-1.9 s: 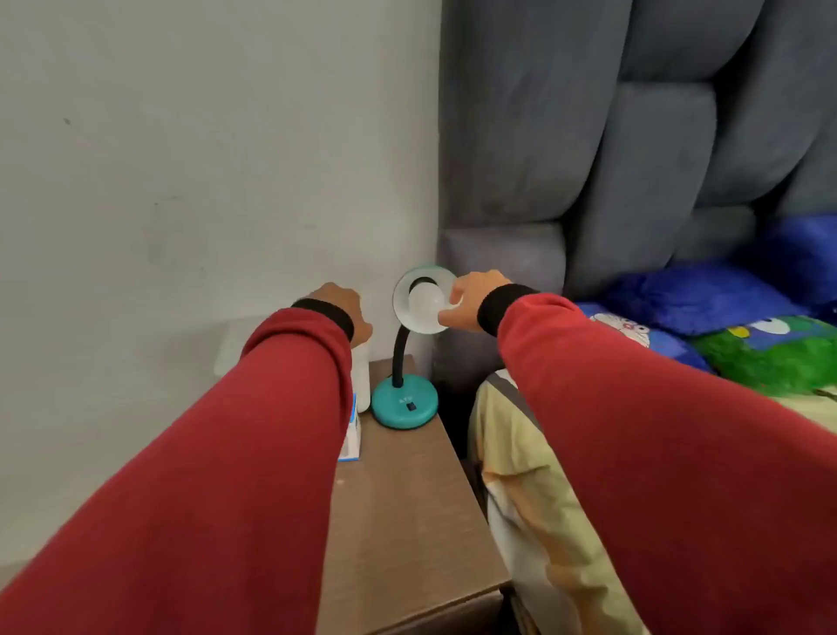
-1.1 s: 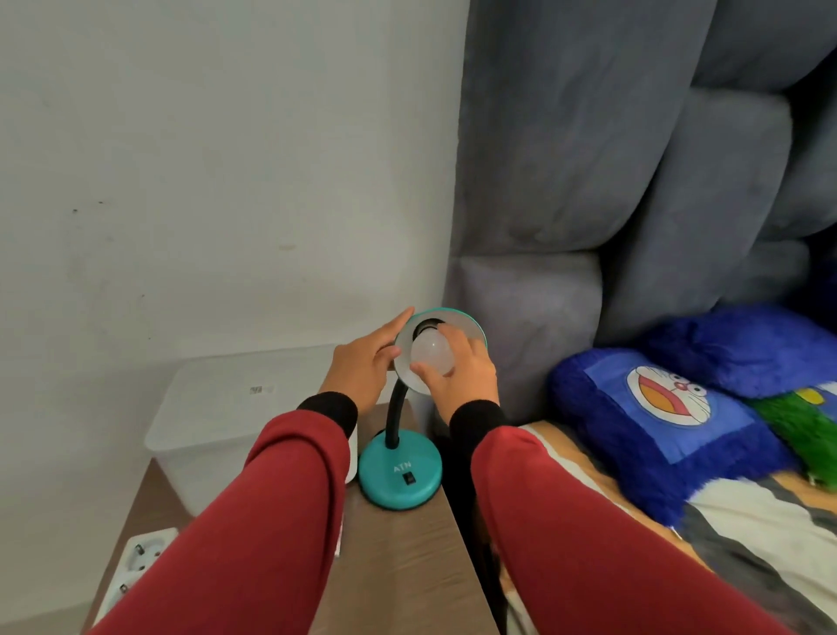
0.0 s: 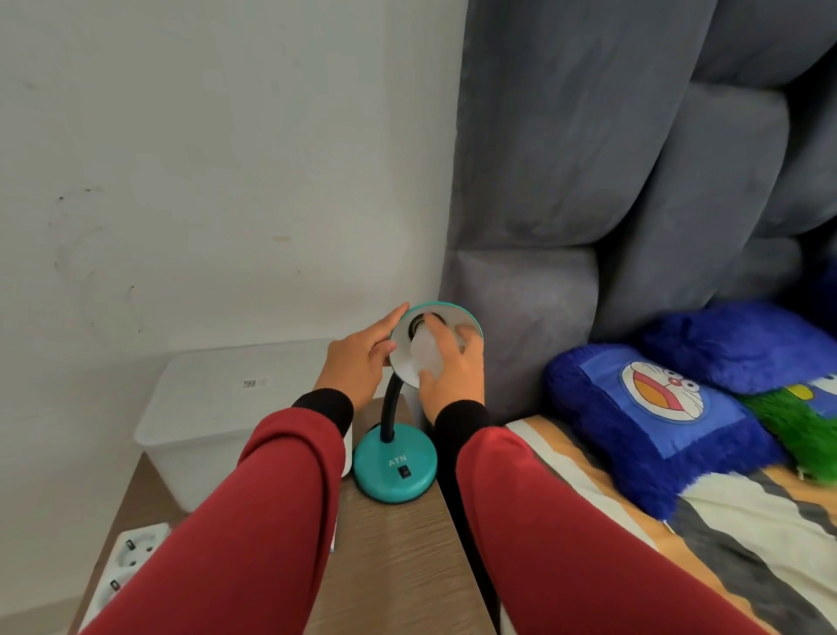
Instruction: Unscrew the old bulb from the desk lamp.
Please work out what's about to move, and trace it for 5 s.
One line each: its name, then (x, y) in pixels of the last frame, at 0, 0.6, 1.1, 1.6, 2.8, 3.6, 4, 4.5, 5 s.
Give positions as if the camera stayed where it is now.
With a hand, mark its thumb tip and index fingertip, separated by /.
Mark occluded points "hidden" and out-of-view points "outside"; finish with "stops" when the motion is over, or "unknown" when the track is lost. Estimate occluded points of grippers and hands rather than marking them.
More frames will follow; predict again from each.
white light bulb: (428, 344) (430, 348) (429, 349) (428, 346) (429, 350) (435, 343) (427, 349) (436, 349) (451, 349)
left hand: (389, 337)/(406, 298) (388, 338)/(406, 298) (389, 338)/(406, 299) (387, 336)/(404, 298) (389, 337)/(406, 298) (388, 337)/(405, 298) (387, 338)/(405, 299) (388, 337)/(405, 298) (385, 349)/(383, 308)
right hand: (426, 371)/(431, 314) (409, 356)/(444, 320) (408, 357)/(447, 323) (419, 363)/(443, 320) (426, 377)/(421, 327) (416, 350)/(455, 311) (411, 362)/(443, 321) (405, 358)/(433, 331) (425, 348)/(450, 329)

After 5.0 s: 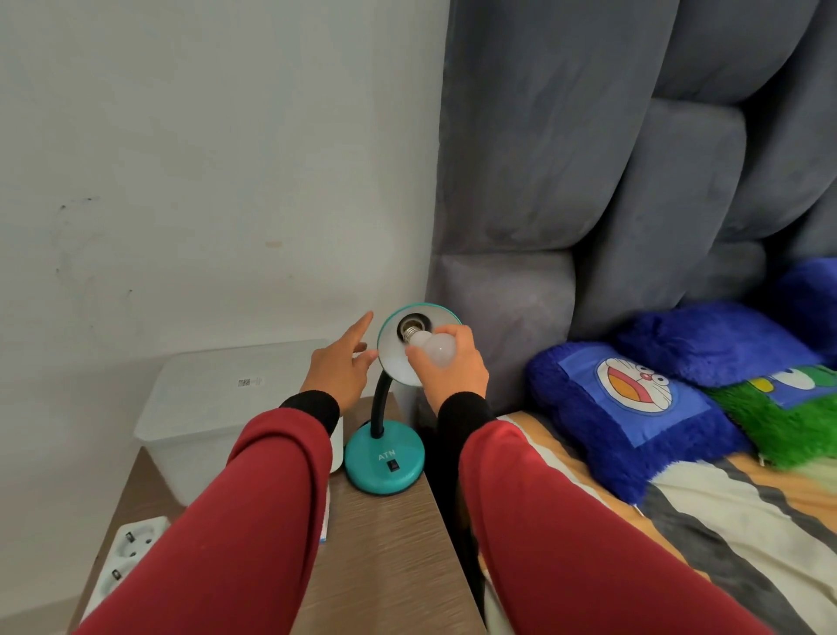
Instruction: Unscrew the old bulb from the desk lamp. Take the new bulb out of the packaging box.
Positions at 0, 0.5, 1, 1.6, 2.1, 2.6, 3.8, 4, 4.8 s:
white light bulb: (433, 346) (394, 414) (363, 489) (352, 510) (365, 516) stops
white light bulb: hidden hidden hidden hidden hidden hidden (296, 478) (295, 477) (331, 454)
blue and white bulb packaging box: (324, 517) (324, 517) (293, 499) (292, 498) (293, 499) (293, 497) (291, 503) (291, 502) (297, 496)
left hand: (373, 347)/(371, 309) (324, 433)/(321, 402) (294, 486)/(289, 454) (296, 488)/(283, 454) (293, 490)/(272, 461) (291, 492)/(272, 464) (298, 497)/(277, 428) stops
right hand: (409, 345)/(433, 328) (363, 410)/(392, 398) (337, 495)/(358, 478) (328, 532)/(358, 490) (312, 483)/(317, 449) (298, 508)/(317, 449) (291, 488)/(303, 457) (289, 489)/(299, 459) (331, 448)/(333, 412)

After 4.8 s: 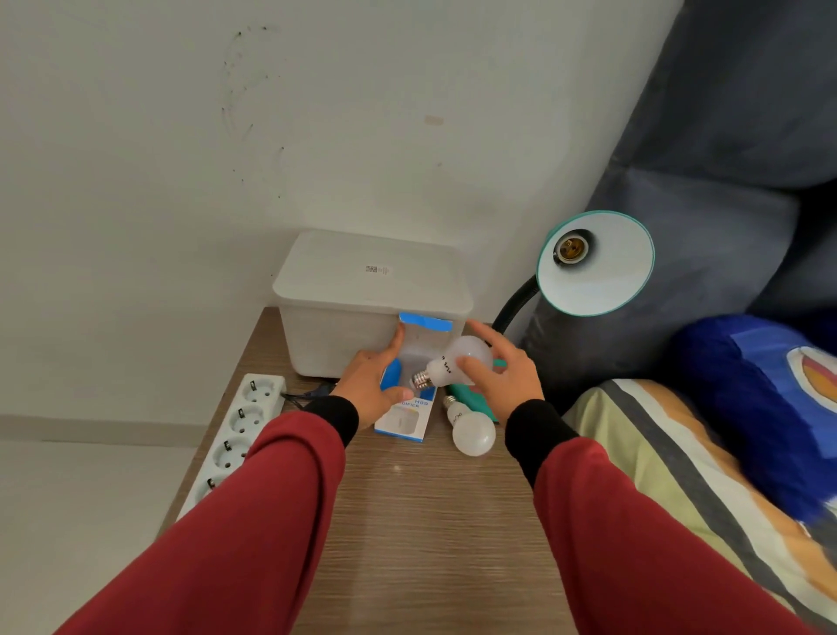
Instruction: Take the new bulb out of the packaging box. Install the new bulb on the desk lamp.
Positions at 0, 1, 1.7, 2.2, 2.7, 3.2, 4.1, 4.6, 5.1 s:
white light bulb: (458, 361) (477, 357) (472, 358) (597, 289) (601, 273) (596, 270) (594, 264) stops
left hand: (414, 390)/(397, 320) (411, 387)/(421, 360) (406, 395)/(416, 358) (466, 314)/(469, 228) (552, 267)/(610, 183) (541, 268)/(612, 201) stops
right hand: (460, 355)/(466, 320) (494, 328)/(490, 336) (467, 339)/(476, 328) (577, 288)/(596, 257) (576, 277)/(627, 254) (571, 264)/(603, 237) (574, 262)/(619, 250) (572, 268)/(629, 236) (575, 267)/(616, 247)

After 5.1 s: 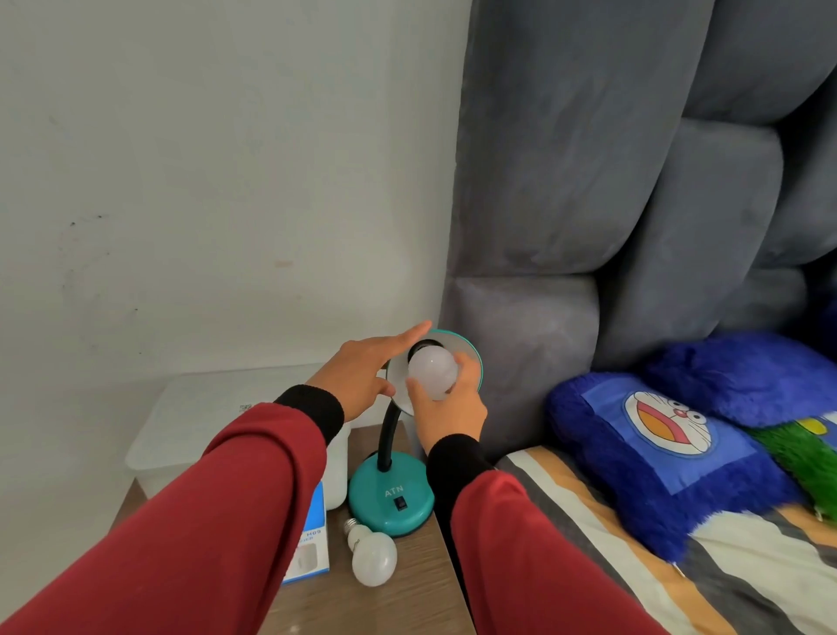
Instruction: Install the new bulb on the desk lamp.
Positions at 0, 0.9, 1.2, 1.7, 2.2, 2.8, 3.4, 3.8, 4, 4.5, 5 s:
right hand: (414, 380)/(449, 353) (412, 384)/(441, 340) (413, 384)/(449, 345) (413, 367)/(452, 345) (410, 382)/(454, 346) (407, 372)/(454, 340) (412, 371)/(444, 348) (412, 370)/(447, 340) (414, 372)/(441, 344) (410, 379)/(441, 338) (411, 378)/(435, 337)

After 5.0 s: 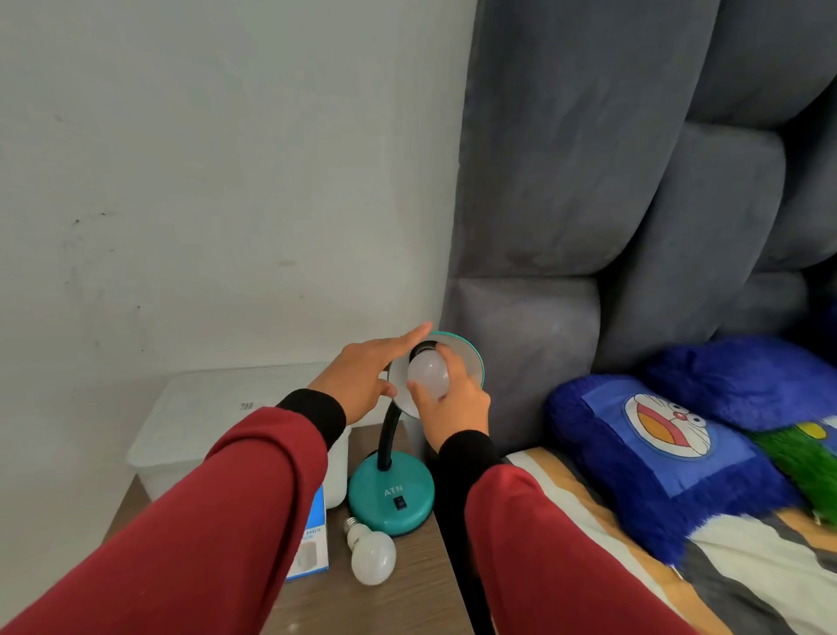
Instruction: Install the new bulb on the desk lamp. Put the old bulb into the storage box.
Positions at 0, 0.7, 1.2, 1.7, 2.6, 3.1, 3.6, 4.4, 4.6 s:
white plastic storage box lid: (230, 406) (230, 406) (230, 406) (230, 406) (255, 407) (238, 378) (218, 529) outside outside
left hand: (384, 383)/(429, 321) (366, 399)/(363, 342) (194, 433)/(164, 393) (87, 398)/(60, 364) (210, 422)/(179, 387) (187, 395)/(146, 354) (135, 595)/(76, 509) outside outside
right hand: (413, 378)/(437, 338) (431, 397)/(448, 376) (357, 431)/(396, 403) (262, 382)/(306, 361) (289, 407)/(334, 372) (279, 380)/(329, 344) (278, 539)/(352, 461) outside outside

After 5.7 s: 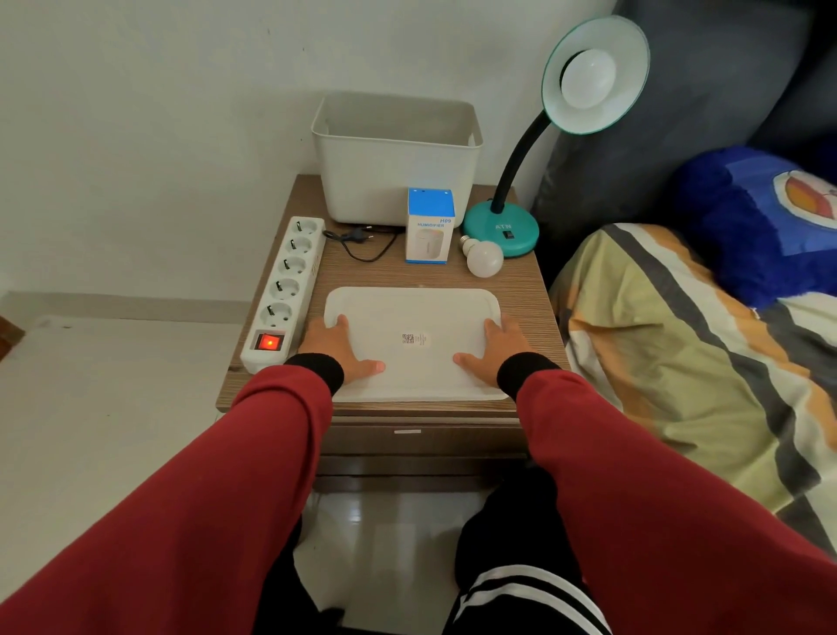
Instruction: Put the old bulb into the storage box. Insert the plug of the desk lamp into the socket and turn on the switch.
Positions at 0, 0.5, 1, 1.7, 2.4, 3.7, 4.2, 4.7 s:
white light bulb: (483, 257) (483, 257) (483, 257) (474, 249) (462, 38) (424, 139) (436, 134) (436, 134)
left hand: (384, 363)/(340, 312) (376, 322)/(343, 298) (388, 241)/(353, 233) (388, 245)/(369, 234) (358, 80)/(338, 65) unknown
right hand: (455, 354)/(487, 320) (469, 331)/(491, 311) (478, 254)/(493, 242) (455, 255)/(485, 212) (433, 29)/outside (423, 134)/(441, 133) unknown

